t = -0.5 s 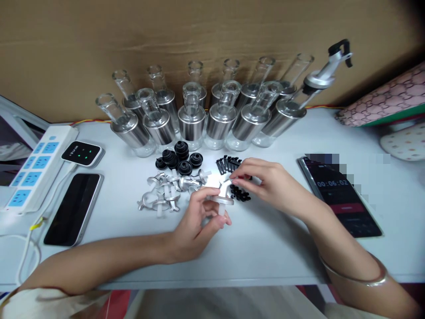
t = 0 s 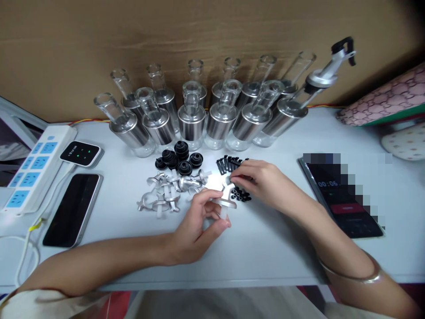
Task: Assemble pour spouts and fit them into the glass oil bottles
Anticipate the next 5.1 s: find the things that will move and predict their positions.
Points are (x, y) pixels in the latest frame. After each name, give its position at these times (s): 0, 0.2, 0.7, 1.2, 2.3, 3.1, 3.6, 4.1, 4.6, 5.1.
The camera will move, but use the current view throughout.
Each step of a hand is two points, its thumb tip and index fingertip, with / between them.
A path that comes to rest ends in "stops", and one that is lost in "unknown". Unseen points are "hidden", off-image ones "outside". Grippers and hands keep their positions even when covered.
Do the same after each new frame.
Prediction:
silver pour spout body: (226, 198) (226, 198) (225, 199) (227, 200) (234, 199) (246, 181) (246, 167) (237, 175) (239, 182) (234, 187)
small black spout tip: hidden (232, 181) (240, 179) (239, 185) (250, 186) hidden hidden hidden hidden hidden
black ribbed stopper: hidden hidden hidden hidden hidden (182, 152) (191, 152) (221, 177) (223, 181) (224, 187)
left hand: (225, 223)/(222, 197) (225, 224)/(221, 198) (222, 221)/(222, 196) (223, 223)/(225, 197) (227, 225)/(235, 198) (179, 149)/(182, 146) (185, 157)/(187, 161) (213, 177)/(200, 179) (217, 186)/(215, 177) (222, 192)/(218, 184)
right hand: (234, 177)/(231, 181) (234, 179)/(230, 182) (237, 180)/(237, 181) (238, 177)/(239, 184) (252, 181)/(233, 188) (267, 165)/(249, 172) (265, 156)/(252, 160) (253, 175)/(244, 172) (237, 187)/(243, 183) (233, 192)/(237, 189)

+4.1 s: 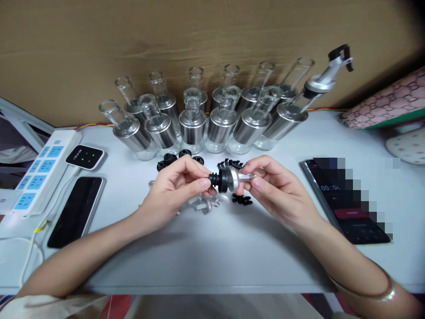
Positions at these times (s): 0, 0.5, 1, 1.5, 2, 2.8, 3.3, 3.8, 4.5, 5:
silver pour spout body: (236, 179) (238, 186) (234, 191) (225, 185) (228, 185) (224, 190) (221, 191) (222, 191) (216, 196) (217, 197)
black ribbed stopper: (221, 181) (223, 185) (224, 191) (222, 190) (226, 191) (222, 197) (220, 198) (222, 198) (217, 206) (218, 207)
left hand: (212, 181)/(201, 183) (217, 189)/(214, 181) (222, 196)/(218, 187) (223, 195)/(212, 190) (222, 200)/(227, 191) (219, 205)/(222, 196) (217, 207)/(218, 197) (217, 206)/(217, 197) (213, 214)/(202, 198) (213, 216)/(199, 201)
right hand: (252, 179)/(244, 176) (237, 191)/(242, 187) (233, 196)/(237, 192) (223, 197)/(217, 184) (229, 196)/(224, 183) (228, 204)/(217, 191) (226, 204)/(212, 190) (227, 204)/(212, 190) (227, 212)/(213, 202) (227, 213)/(217, 202)

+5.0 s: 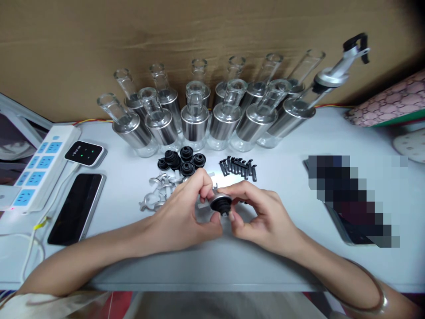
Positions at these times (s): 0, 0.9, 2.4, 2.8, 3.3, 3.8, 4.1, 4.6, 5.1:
silver pour spout body: (220, 196) (227, 183) (226, 199) (226, 197) (226, 196) (226, 195) (222, 199) (229, 224) (227, 217)
small black spout tip: hidden (217, 165) (220, 185) (220, 183) (220, 182) hidden hidden hidden hidden
black ribbed stopper: (221, 206) (231, 197) (225, 214) (225, 212) (225, 212) (222, 209) (220, 214) hidden hidden
black spout lever: hidden hidden (248, 166) (249, 168) (228, 180) (228, 181) (224, 186) (238, 212) (237, 210)
left hand: (215, 215)/(202, 200) (225, 209)/(223, 184) (233, 223)/(233, 205) (232, 219)/(232, 203) (231, 220)/(230, 200) (228, 217)/(229, 200) (226, 221)/(227, 204) (231, 235)/(239, 187) (227, 234)/(249, 228)
right hand: (230, 212)/(220, 200) (232, 202)/(235, 186) (246, 166)/(242, 166) (246, 166)/(244, 169) (238, 183)/(238, 190) (234, 188)/(235, 190) (229, 199)/(233, 200) (245, 233)/(232, 206) (235, 223)/(235, 224)

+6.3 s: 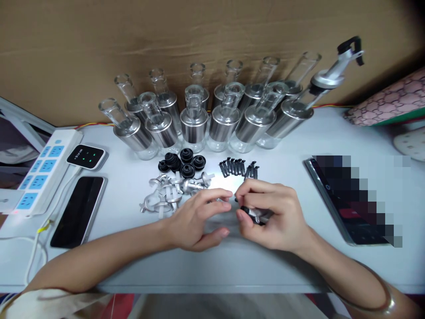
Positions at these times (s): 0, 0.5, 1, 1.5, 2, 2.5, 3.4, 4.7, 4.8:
silver pour spout body: (259, 215) (243, 214) (244, 214) (263, 200) (277, 141) (291, 84) (365, 106) (262, 144) (263, 149)
black ribbed stopper: hidden hidden hidden hidden hidden hidden hidden (249, 157) (253, 165)
black spout lever: (248, 213) (233, 212) (236, 212) (266, 192) (277, 133) (288, 78) hidden (280, 119) (274, 120)
glass oil bottle with steel sleeve: (253, 125) (253, 125) (253, 125) (253, 125) (253, 125) (254, 122) (262, 221) (235, 227) (235, 227)
left hand: (228, 236)/(237, 205) (227, 235)/(238, 203) (225, 230)/(239, 202) (223, 226)/(236, 211) (217, 214)/(232, 208) outside/(259, 292) (225, 299)/(258, 234) outside/(252, 261) outside/(251, 260)
right hand: (236, 209)/(257, 225) (220, 221)/(233, 221) (225, 213)/(239, 224) (245, 179)/(227, 175) (252, 173)/(260, 189) (260, 97)/(289, 77) unknown

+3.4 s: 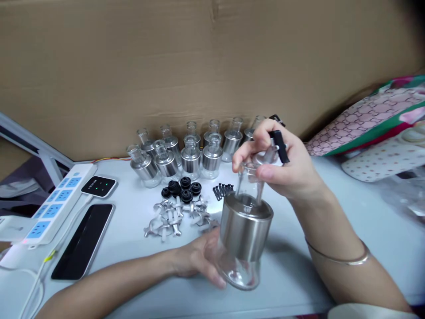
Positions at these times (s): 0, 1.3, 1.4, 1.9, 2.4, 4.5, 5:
silver pour spout body: (268, 155) (236, 173) (237, 176) (236, 186) (231, 188) (244, 134) (243, 134)
black ribbed stopper: hidden (229, 181) (233, 187) (237, 195) (231, 197) (243, 142) (242, 143)
black spout lever: (280, 145) (242, 158) (239, 159) (234, 172) hidden (246, 123) (245, 124)
glass oil bottle with steel sleeve: (244, 229) (230, 246) (231, 247) (234, 249) (229, 249) (234, 158) (234, 159)
steel-sleeved glass bottle with pour spout: (253, 156) (253, 156) (253, 156) (253, 156) (253, 156) (253, 156) (263, 158)
left hand: (222, 300)/(247, 246) outside/(246, 274) outside/(245, 273) (236, 317)/(246, 262) (234, 296)/(239, 268) (238, 273)/(243, 247) (241, 276)/(243, 248)
right hand: (249, 171)/(264, 149) (233, 126)/(239, 159) (229, 130)/(238, 162) (217, 145)/(231, 178) (213, 163)/(238, 181) (240, 147)/(244, 117) (257, 132)/(294, 98)

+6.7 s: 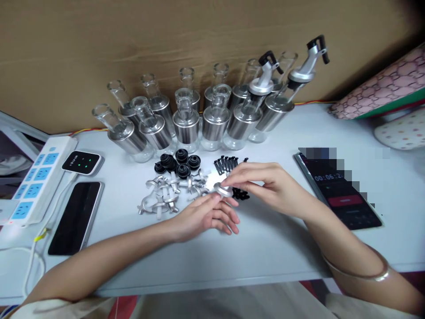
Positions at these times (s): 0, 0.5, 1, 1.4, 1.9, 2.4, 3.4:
left hand: (220, 192)/(235, 210) (220, 192)/(227, 210) (220, 192)/(228, 211) (222, 192)/(228, 211) (221, 195)/(217, 213) (220, 194)/(215, 214) (226, 199)/(220, 229)
right hand: (233, 183)/(219, 188) (242, 179)/(241, 183) (234, 180)/(232, 182) (234, 176)/(235, 178) (228, 178)/(225, 176) (227, 173)/(218, 174) (227, 189)/(225, 189)

